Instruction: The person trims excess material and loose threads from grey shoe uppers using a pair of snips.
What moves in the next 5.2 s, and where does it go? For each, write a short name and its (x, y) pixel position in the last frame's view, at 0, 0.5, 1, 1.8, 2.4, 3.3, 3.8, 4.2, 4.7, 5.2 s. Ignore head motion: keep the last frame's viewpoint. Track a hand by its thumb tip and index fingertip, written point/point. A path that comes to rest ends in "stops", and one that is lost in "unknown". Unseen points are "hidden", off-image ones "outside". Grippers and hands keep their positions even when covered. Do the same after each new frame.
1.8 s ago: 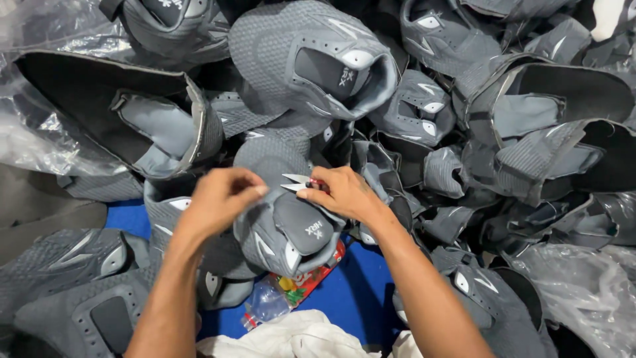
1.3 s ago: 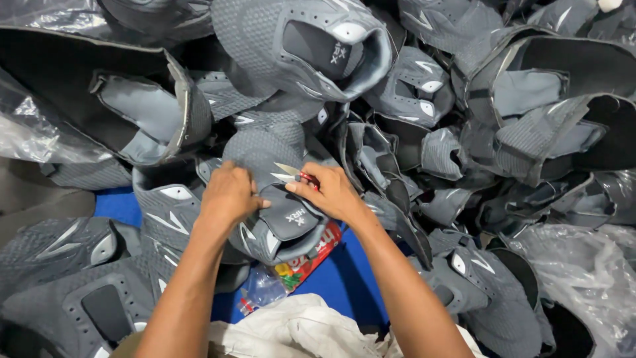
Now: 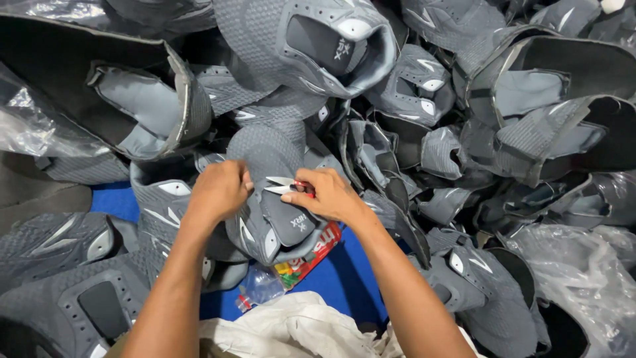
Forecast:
red-handled thread snips: (291, 186) (287, 188) (378, 249) (368, 230) (342, 210) (359, 201) (350, 237) (315, 308) (338, 223) (336, 224)
grey shoe upper: (270, 199) (275, 201) (338, 204) (320, 204) (313, 197) (314, 205) stops
left hand: (250, 184)/(244, 181) (250, 171)/(248, 172) (335, 232)/(338, 216) (324, 221)/(309, 180) (317, 224)/(312, 170) (302, 212)/(301, 195) (306, 223)/(301, 210) (305, 222)/(295, 218) (307, 208)/(300, 208) (309, 206)/(302, 206)
right hand: (283, 199)/(305, 190) (281, 195)/(297, 190) (388, 231)/(365, 217) (352, 230)/(357, 231) (336, 218)/(347, 202) (347, 209)/(358, 197) (328, 243)/(333, 248) (295, 321)/(302, 314) (330, 227)/(346, 214) (327, 226)/(348, 219)

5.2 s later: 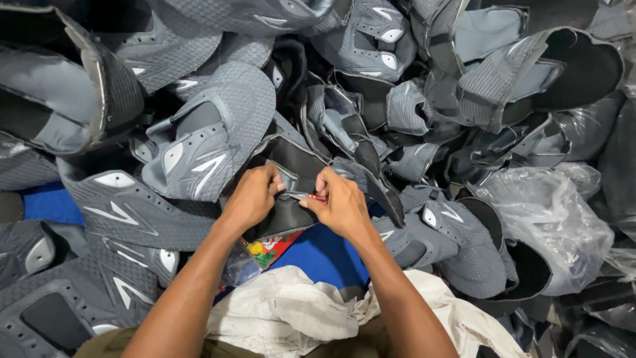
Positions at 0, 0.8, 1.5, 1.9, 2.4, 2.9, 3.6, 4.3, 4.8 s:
red-handled thread snips: (310, 197) (338, 204) (326, 208) (323, 210) (308, 197) (330, 169) (335, 240) (356, 196) (358, 190)
grey shoe upper: (283, 184) (281, 184) (279, 180) (285, 177) (282, 179) (282, 186) (326, 180) (289, 159) (283, 166)
left hand: (280, 182)/(273, 183) (293, 203)/(300, 187) (292, 199)/(301, 182) (285, 187)/(285, 183) (288, 184)/(286, 182) (205, 116)/(193, 90) (314, 201)/(332, 215) (274, 167)/(279, 146) (263, 161)/(268, 144)
right hand: (301, 201)/(322, 190) (330, 209)/(339, 199) (317, 213)/(328, 204) (315, 216)/(324, 207) (299, 203)/(308, 191) (312, 175)/(332, 159) (349, 234)/(347, 230) (344, 194)/(336, 196) (332, 189)/(337, 180)

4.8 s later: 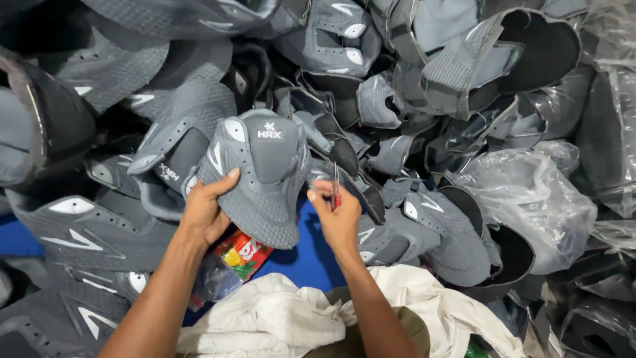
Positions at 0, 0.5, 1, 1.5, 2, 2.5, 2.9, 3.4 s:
red-handled thread snips: (336, 194) (308, 166) (299, 168) (296, 174) (300, 170) (313, 166) (305, 169) (311, 167)
grey shoe upper: (258, 177) (259, 182) (262, 185) (263, 191) (269, 189) (270, 184) (261, 169) (264, 168)
left hand: (236, 174)/(241, 157) (251, 198)/(254, 173) (248, 181)/(254, 174) (262, 191)/(267, 181) (269, 194)/(273, 184) (275, 197)/(276, 174) (268, 186)/(262, 163) (272, 190)/(266, 166)
right hand: (310, 195)/(316, 186) (286, 164)/(290, 160) (293, 179)/(298, 160) (283, 178)/(300, 160) (290, 175)/(298, 162) (304, 173)/(311, 163) (292, 174)/(304, 161) (301, 168)/(311, 156)

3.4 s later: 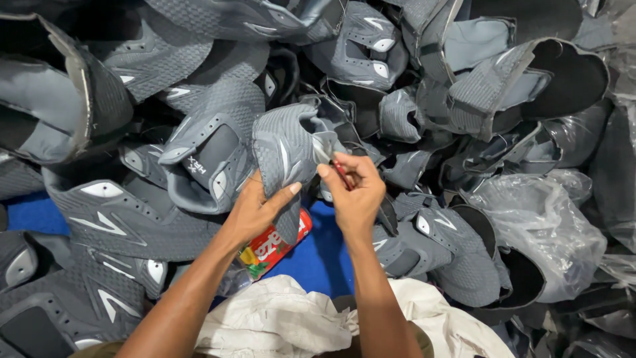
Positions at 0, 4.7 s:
red-handled thread snips: (337, 167) (324, 210)
grey shoe upper: (290, 164) (264, 193)
left hand: (296, 187)/(290, 162) (217, 196)/(211, 194)
right hand: (328, 167)/(338, 156) (306, 209)/(323, 197)

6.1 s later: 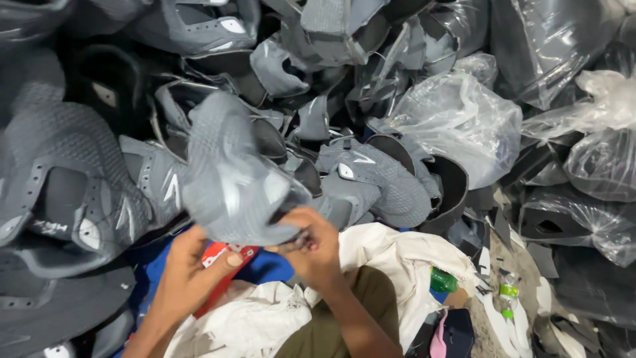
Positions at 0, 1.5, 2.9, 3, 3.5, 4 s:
red-handled thread snips: (301, 239) (218, 186) (267, 231) (242, 265) (285, 196) (272, 204)
grey shoe upper: (238, 179) (188, 226) (202, 156) (193, 177) (212, 176) (203, 189)
left hand: (237, 253)/(239, 235) (173, 208)/(171, 200) (181, 212)/(197, 208) (184, 209)/(193, 198) (195, 216)/(193, 196) (169, 203)/(188, 193)
right hand: (277, 246)/(284, 220) (212, 197)/(215, 191) (253, 215)/(250, 213) (239, 243)/(228, 239) (263, 201)/(269, 184) (246, 203)/(248, 198)

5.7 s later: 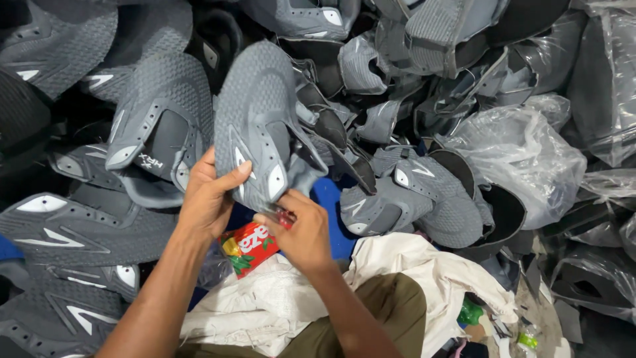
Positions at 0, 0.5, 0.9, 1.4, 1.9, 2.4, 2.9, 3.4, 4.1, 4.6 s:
red-handled thread snips: (280, 216) (352, 223) (296, 224) (303, 234) (330, 215) (320, 192) (322, 192) (329, 210) (302, 235) hidden
grey shoe upper: (263, 134) (246, 125) (248, 122) (252, 119) (271, 141) (278, 190) (278, 190) (273, 180) (271, 176) (268, 166)
left hand: (248, 167)/(244, 142) (230, 160)/(226, 137) (230, 160)/(225, 136) (229, 163)/(226, 134) (252, 182)/(253, 154) (265, 200)/(279, 197) (258, 217)/(275, 214) (288, 205)/(284, 207) (285, 206)/(281, 209) (283, 206)/(281, 205)
right hand: (260, 220)/(269, 198) (324, 217)/(322, 219) (274, 219)/(276, 218) (285, 235)/(289, 219) (306, 206)/(303, 211) (302, 193)/(300, 197) (306, 190)/(302, 193) (308, 211)/(313, 205) (290, 239)/(309, 226) (289, 231)/(303, 212)

